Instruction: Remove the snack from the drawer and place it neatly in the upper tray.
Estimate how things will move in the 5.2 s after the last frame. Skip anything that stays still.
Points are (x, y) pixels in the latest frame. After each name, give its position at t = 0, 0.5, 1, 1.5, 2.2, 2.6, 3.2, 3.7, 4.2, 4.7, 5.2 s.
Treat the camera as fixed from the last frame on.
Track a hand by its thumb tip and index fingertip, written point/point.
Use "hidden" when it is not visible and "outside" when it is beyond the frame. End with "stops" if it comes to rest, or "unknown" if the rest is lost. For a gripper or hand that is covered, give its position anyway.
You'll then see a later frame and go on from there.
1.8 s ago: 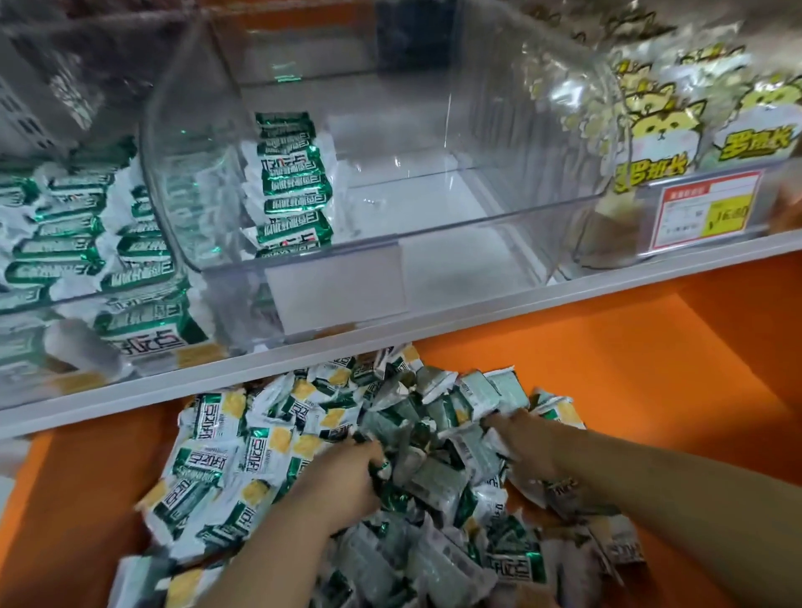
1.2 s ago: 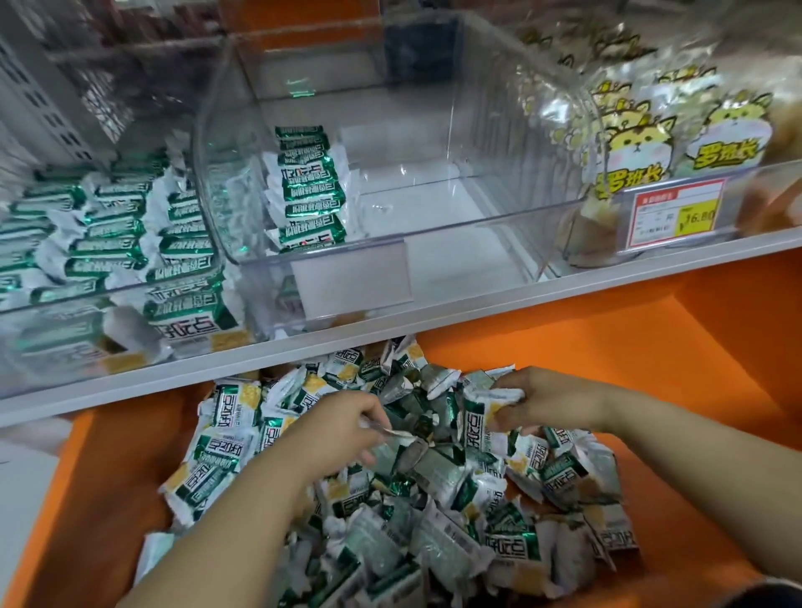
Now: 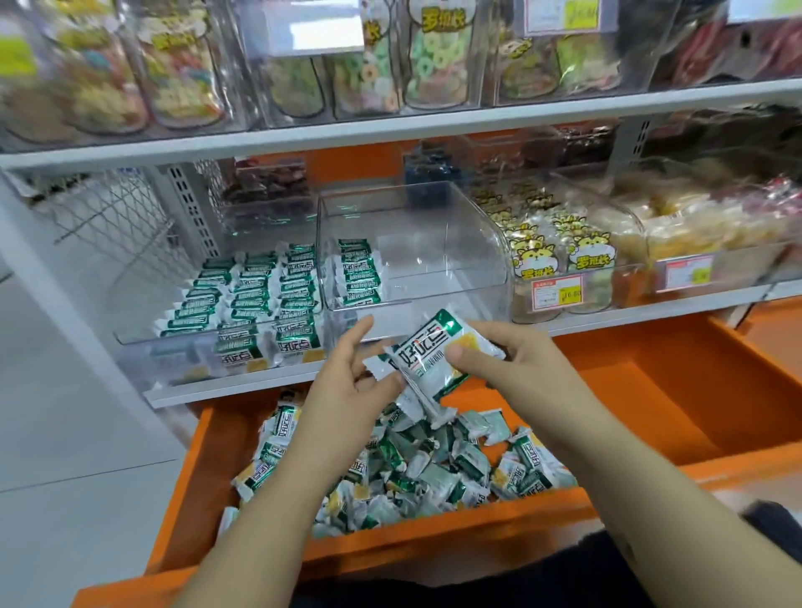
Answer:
green and white snack packet: (441, 353) (398, 339) (415, 235) (405, 242) (402, 249) stops
green and white snack packet: (401, 386) (392, 368) hidden hidden hidden hidden hidden hidden hidden hidden hidden
green and white snack packet: hidden hidden hidden hidden hidden hidden hidden hidden (403, 434) (363, 422) (357, 424)
left hand: (403, 366)/(380, 310) (395, 357)/(384, 326) (416, 244)/(410, 213) (409, 252)/(405, 225) (397, 247)/(397, 226) (413, 242)/(420, 231) (367, 422)/(378, 418) (362, 443)/(370, 442) (401, 436)/(395, 413) (364, 422)/(352, 406) (361, 424)/(350, 405)
right hand: (447, 345)/(437, 333) (408, 348)/(409, 323) (466, 253)/(472, 233) (499, 248)/(486, 234) (495, 252)/(484, 239) (470, 299)/(459, 290) (465, 448)/(450, 437) (468, 459)/(459, 457) (402, 424)/(413, 416) (424, 461)/(408, 438) (421, 415)/(420, 411)

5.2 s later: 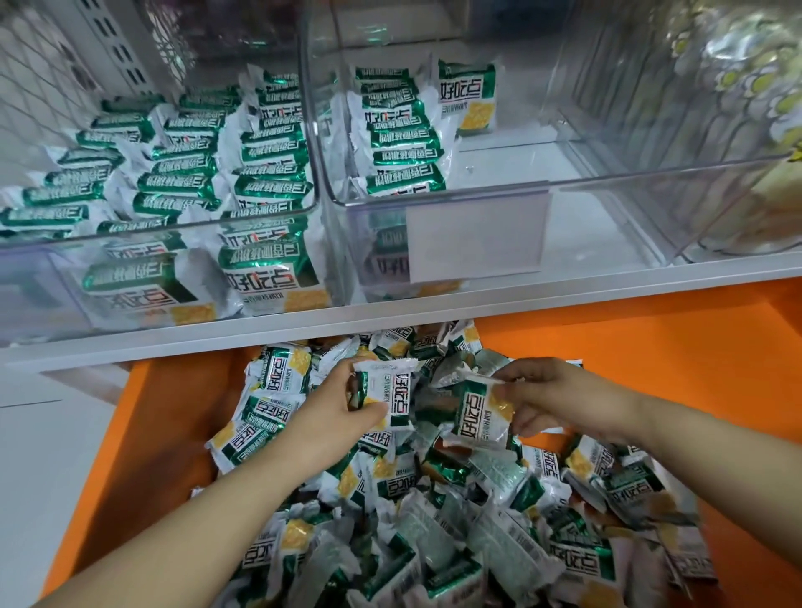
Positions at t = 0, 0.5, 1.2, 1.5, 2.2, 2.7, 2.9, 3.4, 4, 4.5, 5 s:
green and white snack packet: (383, 394) (405, 401) (381, 389) (379, 391) (371, 416) (474, 345) hidden hidden hidden hidden outside
green and white snack packet: (481, 412) (470, 391) (420, 406) (415, 407) (413, 446) (633, 396) hidden hidden hidden hidden (556, 20)
green and white snack packet: hidden hidden hidden (496, 456) (534, 421) hidden hidden hidden hidden hidden (544, 77)
left hand: (390, 396)/(372, 360) (413, 400)/(375, 362) (423, 389)/(405, 378) (418, 393)/(396, 374) (426, 435)/(385, 373) unknown
right hand: (488, 392)/(483, 380) (484, 395)/(469, 363) (466, 403)/(466, 378) (492, 474)/(489, 424) (583, 421)/(531, 407) unknown

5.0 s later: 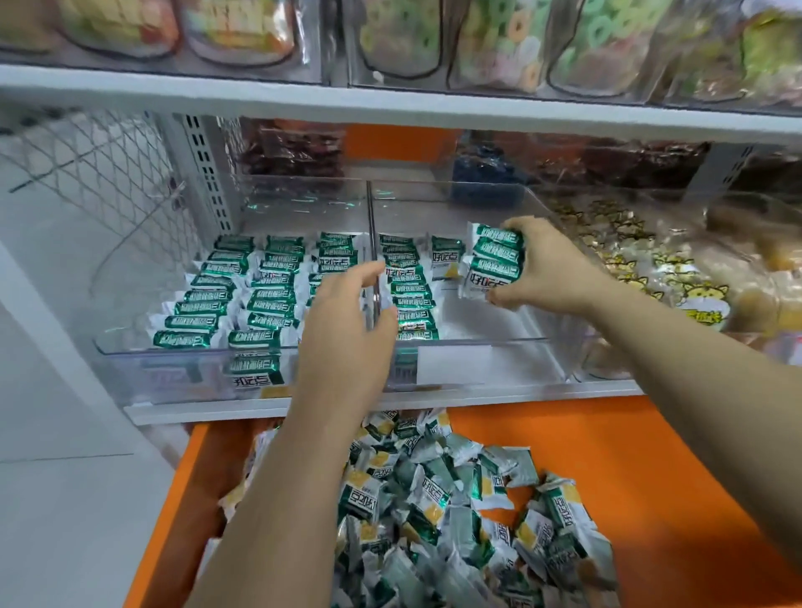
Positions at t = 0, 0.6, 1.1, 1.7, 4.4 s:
green and white snack packet: (496, 237) (456, 257) stops
green and white snack packet: (494, 253) (459, 268) stops
green and white snack packet: (489, 277) (459, 288) stops
left hand: (389, 298)/(383, 251) (390, 296)/(388, 257) (392, 298)/(389, 256) (380, 302)/(385, 265) (439, 471)/(459, 435)
right hand: (490, 302)/(499, 231) (458, 302)/(469, 235) (452, 305)/(452, 247) (465, 282)/(462, 237) (572, 520)/(574, 501)

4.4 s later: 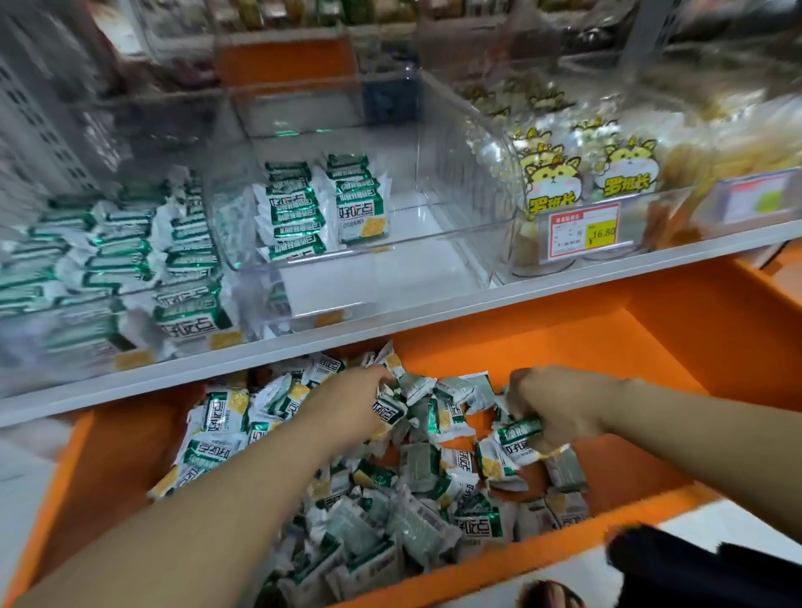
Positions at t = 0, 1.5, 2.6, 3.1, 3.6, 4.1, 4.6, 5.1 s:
pair of green snack packets: (386, 406) (304, 336) (353, 341) (352, 196) (383, 213) (383, 218) (366, 216) (366, 216)
green and white snack packet: (526, 439) (399, 336) (392, 500) (335, 267) (376, 240) (380, 244) (362, 243) (362, 244)
left hand: (370, 414)/(392, 371) (325, 354)/(303, 285) outside/(251, 160) (305, 330)/(165, 103) (236, 260)/(193, 178) (245, 266)/(199, 178) (244, 265)/(194, 176) (243, 262)/(187, 169)
right hand: (519, 434)/(519, 414) (426, 339)/(387, 343) (393, 557)/(351, 182) (335, 315)/(303, 141) (389, 257)/(374, 197) (385, 259)/(368, 188) (366, 245)/(340, 226) (360, 256)/(366, 224)

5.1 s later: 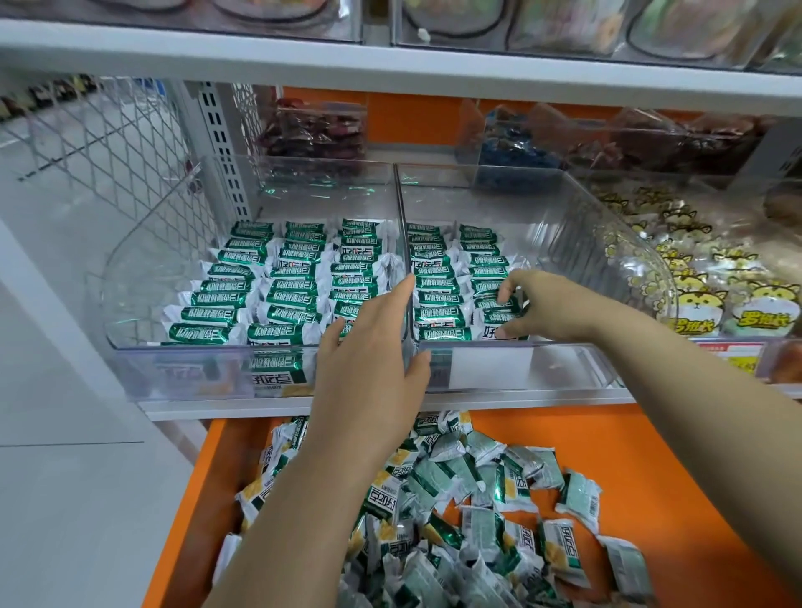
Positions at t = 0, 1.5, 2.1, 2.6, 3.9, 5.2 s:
green and white snack packet: hidden (517, 483) (518, 495) (542, 493) (566, 451) (517, 324)
left hand: (429, 338)/(405, 255) (399, 498)/(414, 450) (404, 470)/(413, 440) (419, 462)/(420, 434) (543, 465)/(570, 445) (436, 341)/(420, 282)
right hand: (494, 333)/(500, 303) (531, 497)/(509, 443) (533, 494)/(520, 467) (542, 479)/(531, 474) (614, 467)/(635, 456) (526, 343)/(498, 300)

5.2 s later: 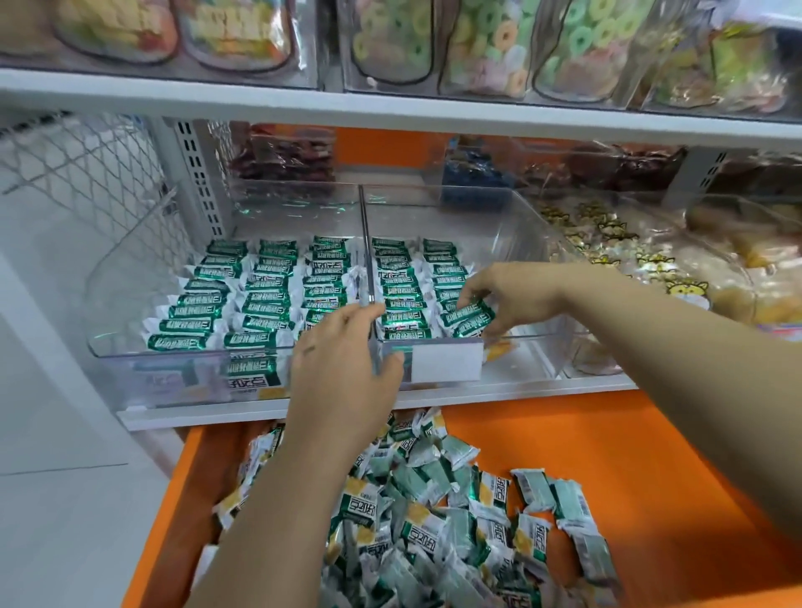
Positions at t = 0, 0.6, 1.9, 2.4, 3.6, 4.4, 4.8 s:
green and white snack packet: (474, 326) (472, 344) (474, 349) (464, 352) stops
green and white snack packet: hidden hidden hidden hidden (496, 529) (496, 529) (516, 509)
left hand: (395, 338)/(380, 288) (401, 343)/(385, 292) (401, 343)/(389, 296) (425, 404)/(444, 391) (412, 506)/(428, 490) (419, 516)/(434, 498) (415, 511)/(434, 492)
right hand: (480, 340)/(456, 305) (483, 351)/(470, 337) (476, 312)/(452, 300) (507, 442)/(493, 443) (499, 526)/(507, 523) (502, 558)/(485, 495) (524, 531)/(500, 479)

